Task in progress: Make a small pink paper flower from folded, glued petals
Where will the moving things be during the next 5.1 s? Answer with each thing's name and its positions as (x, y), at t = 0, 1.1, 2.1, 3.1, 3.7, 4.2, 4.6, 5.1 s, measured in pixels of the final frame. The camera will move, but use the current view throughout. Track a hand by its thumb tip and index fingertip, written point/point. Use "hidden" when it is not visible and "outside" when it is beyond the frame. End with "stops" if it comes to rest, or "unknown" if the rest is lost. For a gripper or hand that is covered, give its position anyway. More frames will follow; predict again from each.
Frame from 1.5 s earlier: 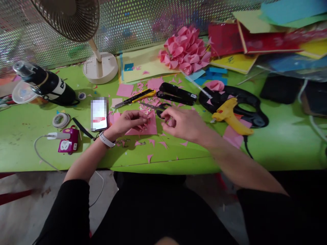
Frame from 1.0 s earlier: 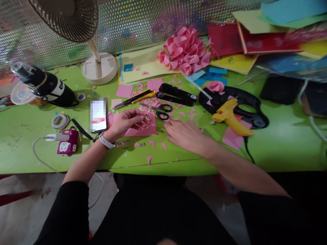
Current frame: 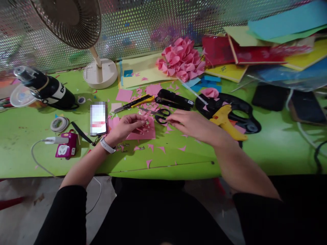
small pink paper petal piece: (146, 121) (150, 122) stops
left hand: (147, 122)/(146, 121) (150, 123)/(148, 126) (150, 125)/(150, 126) (150, 123)/(149, 129) (152, 127)/(154, 127) (152, 127)/(152, 129) (150, 126)/(152, 125) (152, 129)/(152, 130)
right hand: (171, 123)/(165, 125) (154, 130)/(157, 125) (153, 130)/(153, 127) (152, 129)/(151, 125) (155, 124)/(157, 125) (155, 123)/(156, 122) (154, 124)/(155, 119) (153, 126)/(154, 122)

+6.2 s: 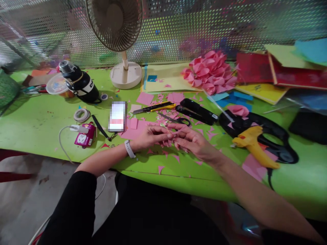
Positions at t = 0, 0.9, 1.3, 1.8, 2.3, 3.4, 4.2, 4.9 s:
small pink paper petal piece: (172, 134) (170, 133) (172, 132) (174, 130) (173, 131) (171, 131) (172, 132) (171, 128)
left hand: (173, 137)/(172, 138) (172, 135)/(169, 135) (172, 134)/(170, 134) (172, 134)/(170, 133) (173, 136)/(170, 133) (172, 135)/(167, 134) (172, 133)/(167, 134) (168, 127)/(164, 132)
right hand: (173, 140)/(167, 126) (171, 139)/(168, 139) (170, 138)/(166, 137) (172, 136)/(167, 136) (171, 137)/(166, 137) (171, 137)/(166, 137) (172, 138)/(167, 139) (175, 138)/(172, 141)

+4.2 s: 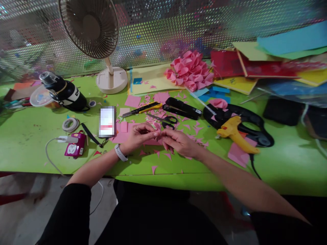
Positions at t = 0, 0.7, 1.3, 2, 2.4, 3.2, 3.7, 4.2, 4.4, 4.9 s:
small pink paper petal piece: (159, 133) (157, 129) (162, 127) (159, 124) (159, 128) (160, 131) (160, 129) (160, 130) stops
left hand: (159, 134)/(155, 135) (154, 128)/(153, 133) (161, 134)/(162, 131) (156, 128)/(158, 127) (158, 131)/(158, 130) (158, 133)/(159, 133) (158, 132)/(156, 135) (159, 134)/(158, 133) stops
right hand: (160, 138)/(156, 140) (162, 139)/(160, 141) (167, 129)/(163, 127) (163, 130)/(158, 131) (162, 132)/(157, 133) (161, 136)/(158, 138) (158, 137)/(156, 138) stops

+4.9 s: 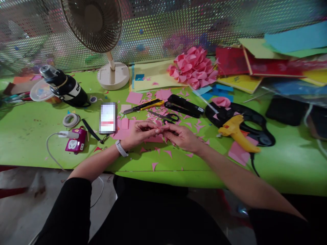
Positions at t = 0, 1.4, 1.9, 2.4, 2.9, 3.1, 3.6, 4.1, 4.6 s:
small pink paper petal piece: (161, 129) (160, 128) (160, 127) (160, 129) (161, 126) (159, 123) (154, 118) (161, 125) (155, 123)
left hand: (161, 133)/(160, 131) (160, 134)/(159, 131) (160, 134)/(158, 131) (161, 134)/(159, 131) (159, 132)/(158, 129) (154, 125)/(153, 122) (152, 119)/(152, 117) (156, 131)/(160, 125) (156, 130)/(154, 125)
right hand: (161, 133)/(157, 133) (162, 133)/(159, 135) (161, 133)/(159, 133) (162, 133)/(158, 134) (161, 133)/(157, 133) (162, 131)/(158, 131) (178, 132)/(177, 134) (166, 130)/(163, 127) (169, 130)/(165, 132)

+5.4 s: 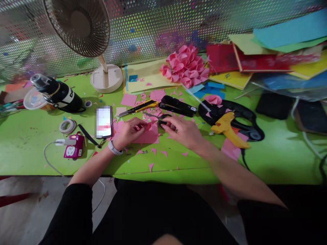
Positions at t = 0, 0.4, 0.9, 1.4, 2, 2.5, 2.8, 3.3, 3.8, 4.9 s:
yellow hot glue gun: (225, 126) (225, 126) (225, 126) (225, 126) (222, 124) (197, 127) (177, 129) (218, 122) (220, 122) (214, 124)
small pink paper petal piece: (152, 123) (154, 122) (155, 124) (148, 124) (151, 124) (149, 123) (147, 118) (145, 116) (145, 115) (151, 121)
left hand: (146, 128)/(148, 126) (149, 126)/(149, 121) (150, 129)/(150, 127) (149, 127)/(147, 127) (149, 127)/(147, 127) (149, 125)/(145, 126) (146, 124)/(142, 124) (142, 118)/(140, 121) (142, 117)/(139, 120) (147, 121)/(147, 124)
right hand: (164, 126)/(161, 123) (161, 126)/(160, 127) (159, 127)/(159, 128) (213, 124)/(216, 118) (219, 135)/(231, 128) unknown

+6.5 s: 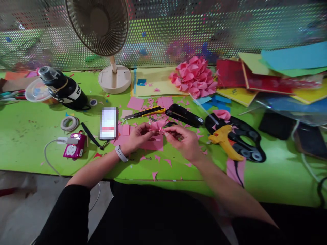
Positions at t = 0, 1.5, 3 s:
small pink paper petal piece: (158, 127) (159, 129) (150, 119)
left hand: (157, 132)/(154, 130) (158, 136)/(155, 135) (148, 121)/(145, 123)
right hand: (164, 134)/(162, 131) (165, 135)/(162, 134) (210, 134)/(211, 128)

